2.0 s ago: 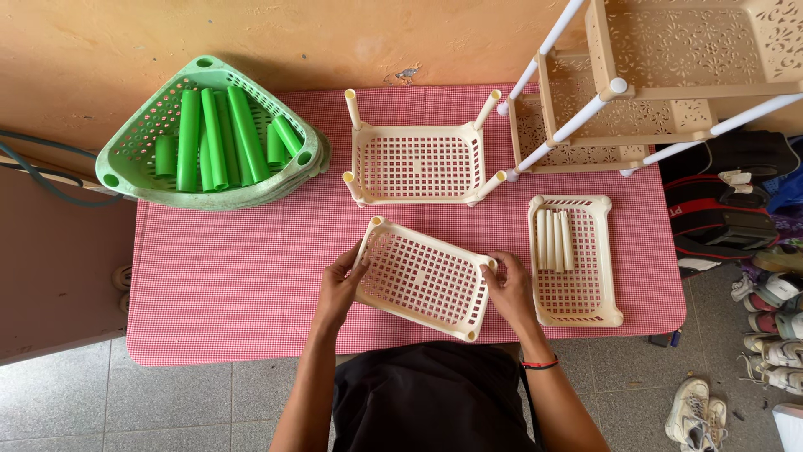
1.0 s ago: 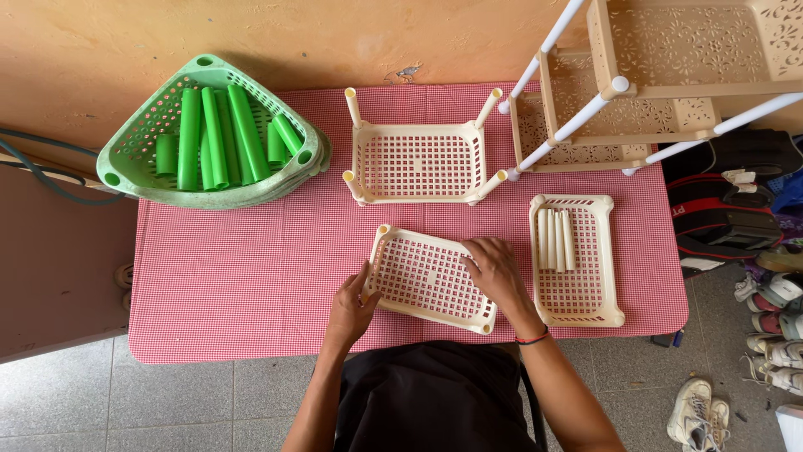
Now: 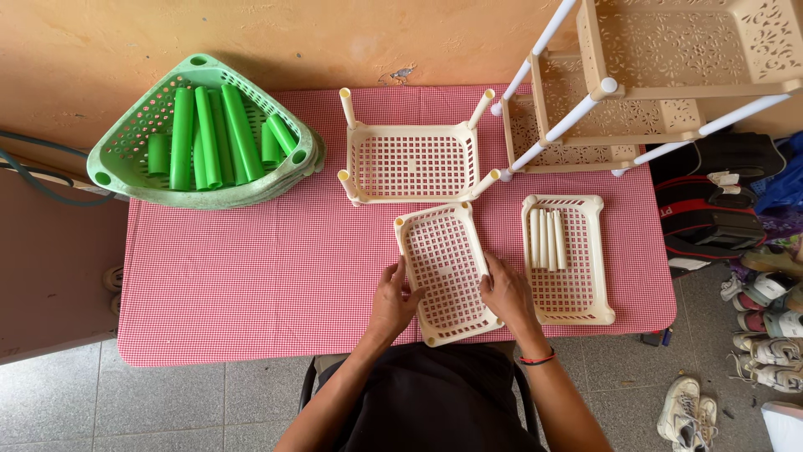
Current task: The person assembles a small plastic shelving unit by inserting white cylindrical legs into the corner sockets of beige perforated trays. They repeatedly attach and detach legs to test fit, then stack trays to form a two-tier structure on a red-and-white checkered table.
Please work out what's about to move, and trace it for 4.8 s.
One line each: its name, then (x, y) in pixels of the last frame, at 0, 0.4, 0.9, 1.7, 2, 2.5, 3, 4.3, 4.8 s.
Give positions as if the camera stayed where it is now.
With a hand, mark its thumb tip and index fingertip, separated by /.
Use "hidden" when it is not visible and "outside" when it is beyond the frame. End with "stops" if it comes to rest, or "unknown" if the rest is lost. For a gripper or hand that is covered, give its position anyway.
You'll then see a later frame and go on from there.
empty cream perforated tray: (448, 272) (410, 280) (323, 287) (271, 282) (272, 283) stops
cream tray with four legs attached: (413, 163) (413, 163) (413, 163) (413, 163) (413, 163) (413, 163) (413, 163) (432, 249) (431, 250)
left hand: (422, 292)/(403, 256) (373, 288)/(367, 261) (288, 294)/(282, 275) (229, 291)/(226, 269) (232, 291)/(225, 270) (345, 261)/(320, 232) (363, 208)/(349, 188) (377, 269)/(359, 238) (379, 274)/(360, 240)
right hand: (487, 275)/(488, 252) (445, 286)/(442, 264) (361, 304)/(357, 262) (316, 300)/(308, 255) (318, 302)/(311, 259) (421, 241)/(426, 222) (472, 217)/(485, 188) (496, 257)/(511, 225) (490, 256)/(516, 222)

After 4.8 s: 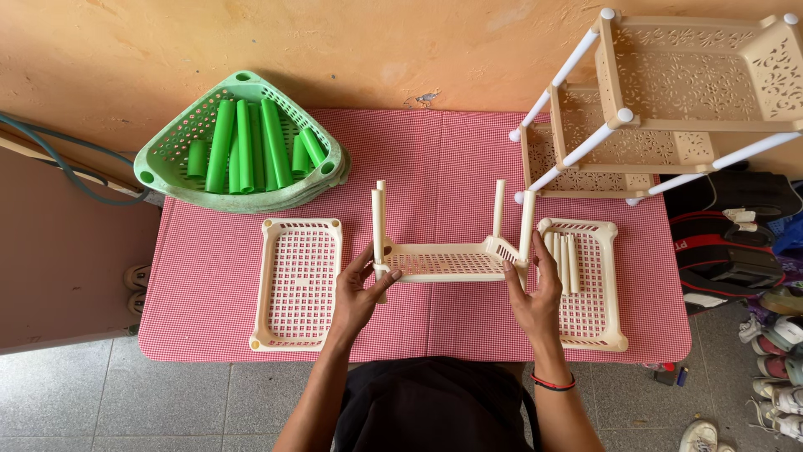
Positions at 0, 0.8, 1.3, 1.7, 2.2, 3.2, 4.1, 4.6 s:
cream tray with four legs attached: (445, 261) (443, 262) (435, 258) (442, 257) (459, 258) (446, 267) (430, 245) (443, 248)
left hand: (397, 277)/(380, 243) (389, 276)/(380, 251) (391, 277)/(381, 252) (423, 279)/(406, 253) (430, 287)/(429, 264) (398, 288)/(382, 248) (412, 281)/(394, 247) (435, 287)/(418, 255)
right hand: (505, 266)/(532, 235) (503, 268)/(530, 237) (497, 265)/(523, 236) (457, 274)/(453, 257) (444, 292)/(449, 268) (482, 301)/(484, 273) (490, 286)/(495, 272) (445, 283)/(449, 263)

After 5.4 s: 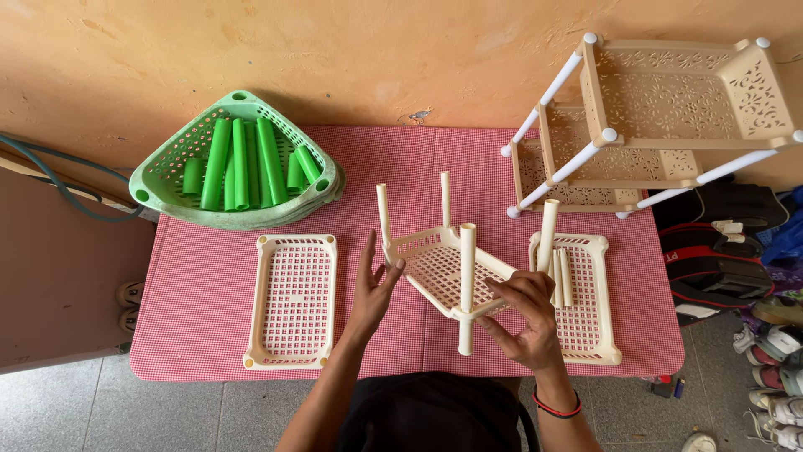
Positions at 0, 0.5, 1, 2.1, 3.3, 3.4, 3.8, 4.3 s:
cream tray with four legs attached: (457, 272) (452, 263) (433, 233) (429, 230) (449, 231) (445, 233) (428, 245) (426, 252)
left hand: (400, 261)/(371, 229) (387, 252)/(377, 231) (370, 244)/(352, 222) (405, 279)/(390, 264) (385, 286)/(358, 258) (380, 287)/(362, 249) (386, 274)/(376, 243) (388, 273)/(379, 248)
right hand: (477, 319)/(488, 288) (513, 294)/(514, 265) (511, 251)/(503, 226) (484, 248)/(515, 219) (455, 289)/(452, 279) (469, 286)/(465, 273) (479, 305)/(480, 291) (483, 336)/(468, 279)

